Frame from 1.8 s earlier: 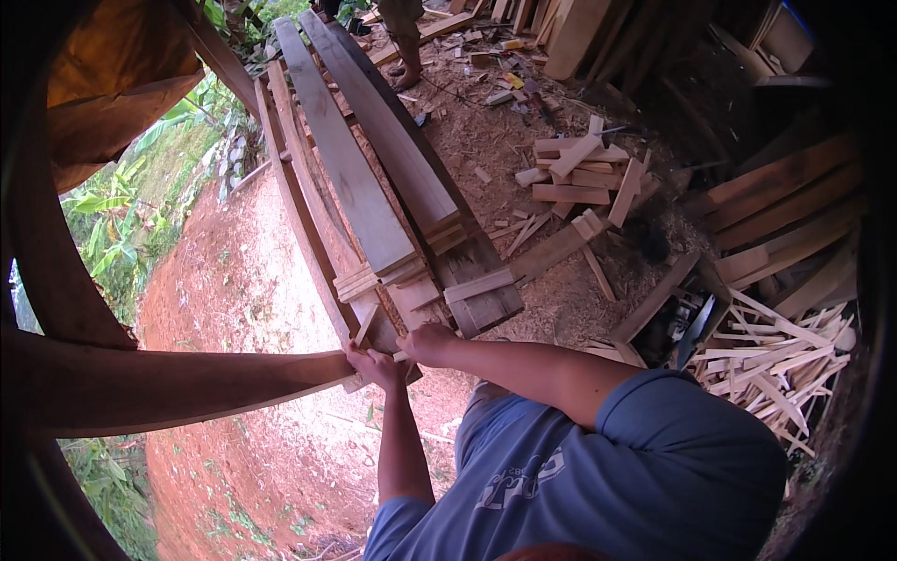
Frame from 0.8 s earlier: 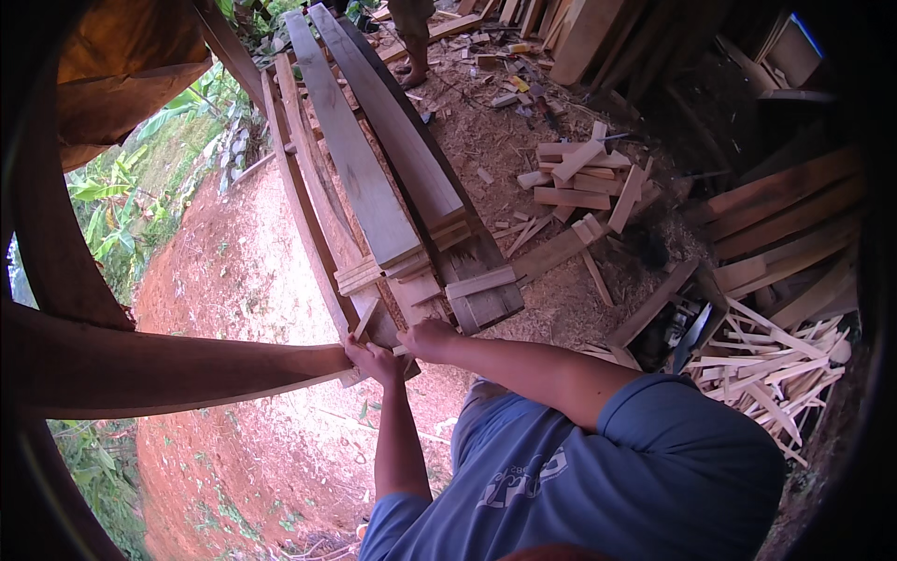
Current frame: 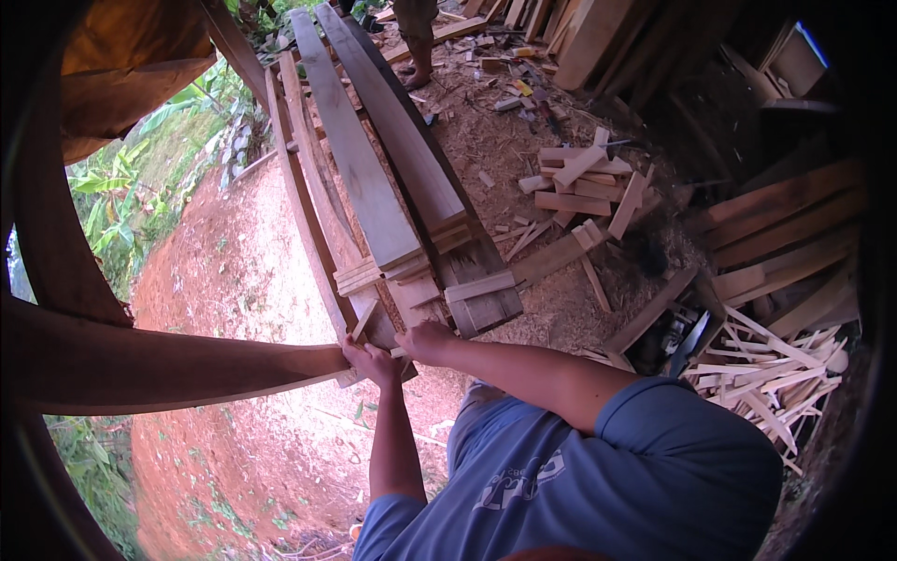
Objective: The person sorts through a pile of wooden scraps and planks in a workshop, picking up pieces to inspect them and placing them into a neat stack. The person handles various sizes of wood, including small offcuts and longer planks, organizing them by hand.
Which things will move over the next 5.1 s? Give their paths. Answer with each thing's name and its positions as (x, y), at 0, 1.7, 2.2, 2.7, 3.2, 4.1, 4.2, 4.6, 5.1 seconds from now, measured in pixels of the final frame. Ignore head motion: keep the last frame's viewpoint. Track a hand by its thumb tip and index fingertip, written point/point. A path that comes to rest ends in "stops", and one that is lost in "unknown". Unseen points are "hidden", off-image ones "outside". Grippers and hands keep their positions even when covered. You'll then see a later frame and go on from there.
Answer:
short pale wooden strip: (398, 352) (413, 345) (410, 349) (371, 312) (372, 313) (367, 317) (382, 327) (414, 354) (417, 357)
right hand: (407, 346)/(409, 344) (421, 353)/(418, 337) (416, 358)/(409, 338) (383, 311)/(373, 304) (381, 311)/(377, 306) (382, 324)/(368, 311) (396, 337)/(379, 321) (424, 359)/(414, 349) (426, 355)/(419, 350)

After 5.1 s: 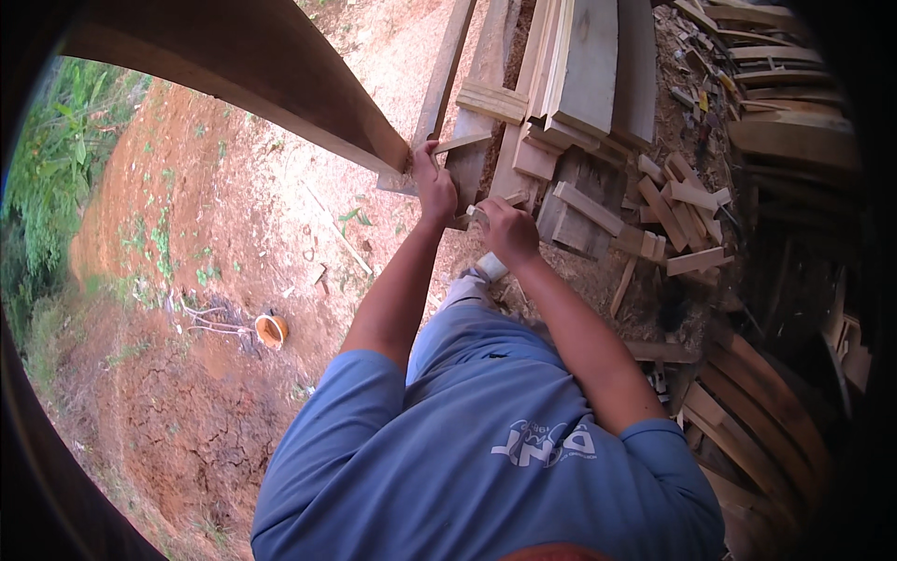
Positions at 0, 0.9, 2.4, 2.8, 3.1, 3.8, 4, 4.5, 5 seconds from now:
short pale wooden strip: (475, 213) (470, 205) (512, 136) (504, 140) (504, 143) (503, 145) stops
right hand: (484, 219)/(482, 209) (484, 210)/(483, 209) (506, 150)/(518, 144) (498, 156)/(514, 150) (496, 160)/(513, 153) stops

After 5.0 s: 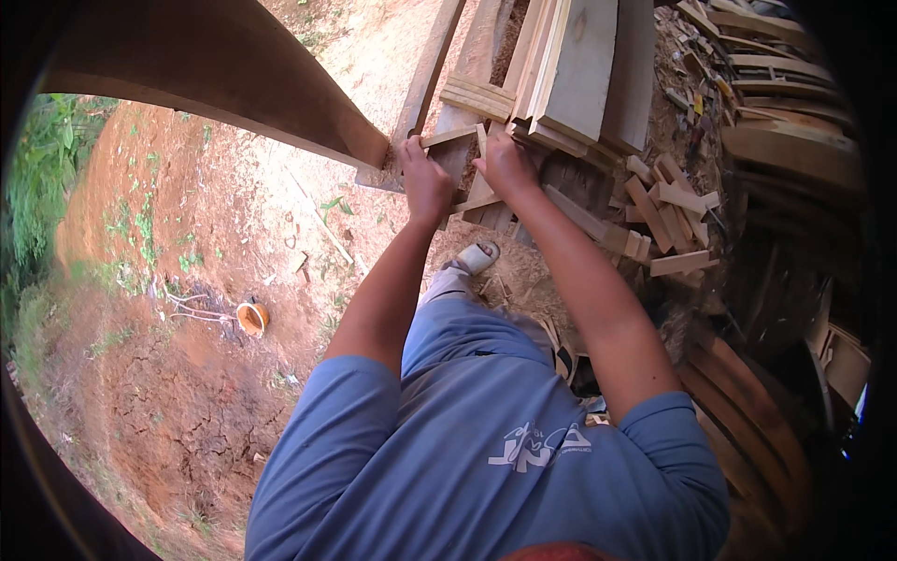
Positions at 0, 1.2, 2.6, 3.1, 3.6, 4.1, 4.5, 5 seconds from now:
short pale wooden strip: (482, 143) (489, 159) (486, 153) (487, 155) stops
left hand: (429, 159)/(419, 137) (428, 157)/(419, 138) (429, 161)/(421, 135) (427, 161)/(415, 133) (424, 161)/(409, 135) (423, 161)/(408, 135) (423, 161)/(403, 135) (419, 168)/(396, 145)
right hand: (475, 163)/(490, 152) (490, 210)/(503, 187) (490, 180)/(503, 177) (497, 179)/(515, 178) (567, 201)/(584, 204) (574, 211)/(589, 216) (577, 214)/(593, 219) (585, 217)/(599, 211)

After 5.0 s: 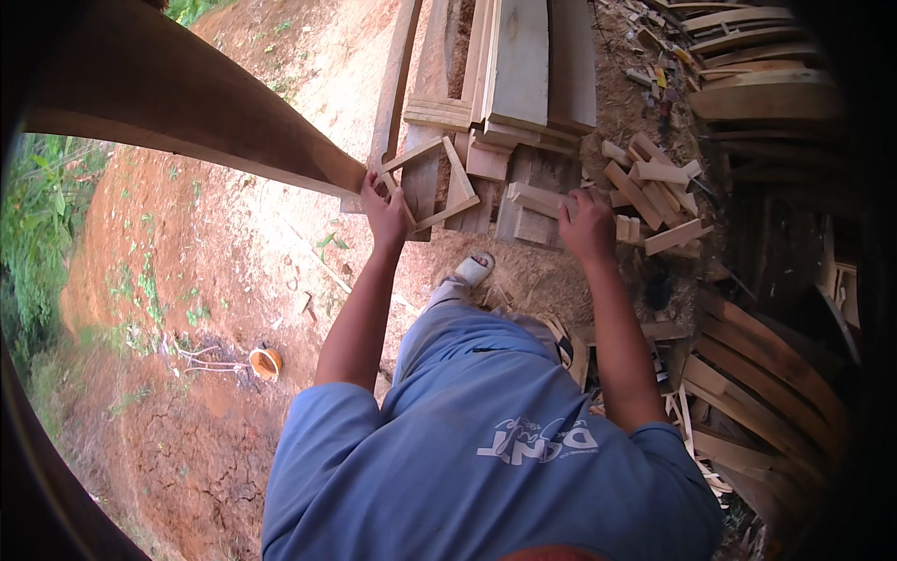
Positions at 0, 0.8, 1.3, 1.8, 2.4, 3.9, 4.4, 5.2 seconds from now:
bundle of short wooden strips: (545, 202) (535, 200) (550, 234) (588, 310) (540, 306) (452, 247) (453, 262) (443, 264)
short flat wooden slat: hidden hidden hidden hidden hidden hidden (508, 244) (526, 244)
left hand: (397, 189)/(373, 172) (475, 260)/(478, 230) (522, 245)/(524, 226) (593, 317)/(590, 322) (548, 311)/(546, 322) (459, 257)/(466, 258) (465, 264)/(467, 269) (456, 263)/(455, 265)
right hand: (560, 205)/(572, 196) (546, 216)/(545, 190) (548, 258)/(563, 239) (588, 330)/(577, 319) (548, 339)/(545, 333) (460, 270)/(460, 251) (509, 246)/(506, 242) (526, 243)/(525, 241)

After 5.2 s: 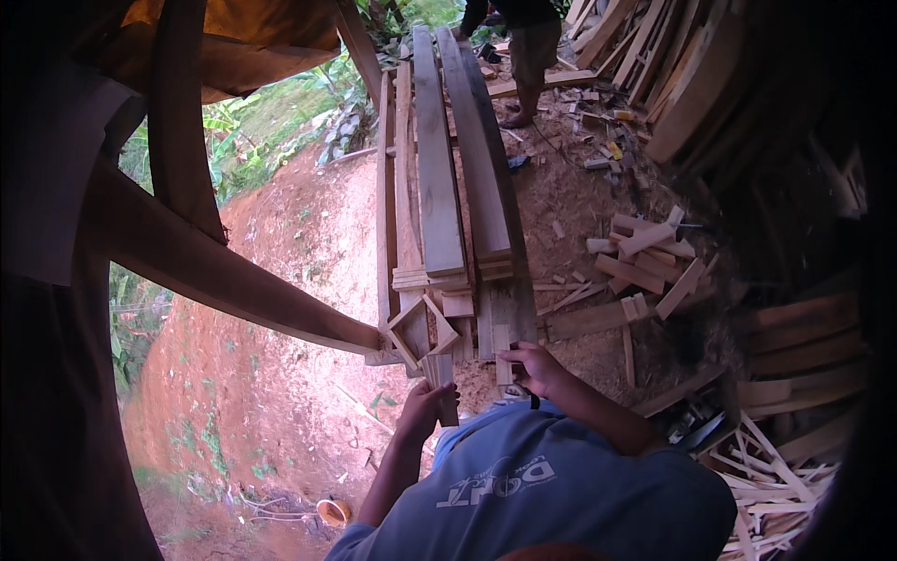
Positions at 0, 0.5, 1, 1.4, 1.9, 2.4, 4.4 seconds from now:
bundle of short wooden strips: (442, 386) (444, 390) (450, 388) (452, 384) (452, 387) (457, 380) (387, 405)
short flat wooden slat: (503, 355) (475, 381) (488, 380) (493, 374) (495, 378) (512, 366) (444, 308)
left hand: (449, 382)/(451, 384) (451, 387)/(454, 384) (458, 385)/(461, 383) (459, 383)/(462, 381) (459, 386)/(461, 384) (467, 380)/(469, 379) (392, 403)/(395, 402)
right hand: (501, 354)/(503, 353) (476, 377)/(473, 374) (489, 379)/(487, 375) (495, 371)/(494, 368) (497, 377)/(496, 374) (514, 366)/(512, 363) (445, 321)/(454, 309)

